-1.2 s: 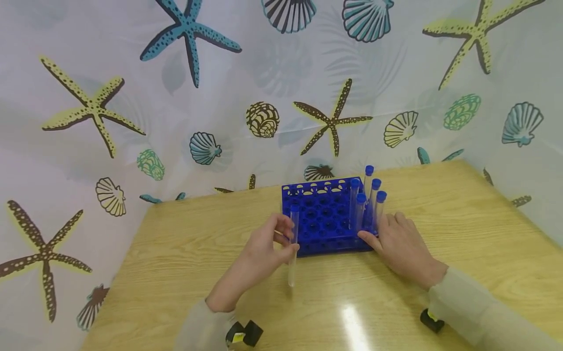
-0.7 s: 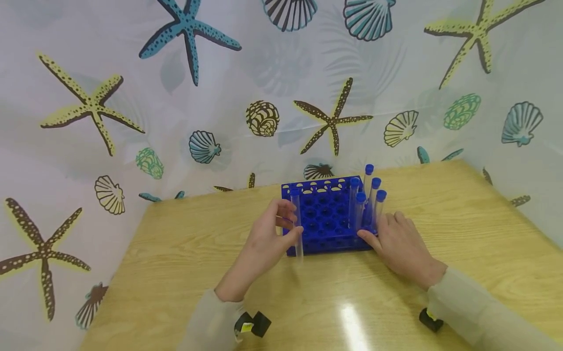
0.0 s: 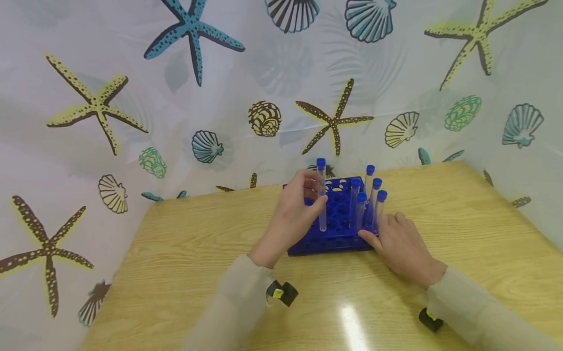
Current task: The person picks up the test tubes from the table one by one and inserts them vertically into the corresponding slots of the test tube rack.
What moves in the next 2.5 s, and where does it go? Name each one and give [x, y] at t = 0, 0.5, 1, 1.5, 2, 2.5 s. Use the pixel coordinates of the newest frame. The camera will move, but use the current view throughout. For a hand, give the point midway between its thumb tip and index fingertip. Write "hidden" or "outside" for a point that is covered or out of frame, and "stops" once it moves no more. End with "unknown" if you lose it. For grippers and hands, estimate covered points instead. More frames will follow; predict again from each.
clear test tube with blue cap: [322, 195] [339, 179] [345, 175] [349, 182] [350, 191] [351, 192]
left hand: [324, 187] [339, 172] [345, 170] [349, 176] [350, 186] [351, 189]

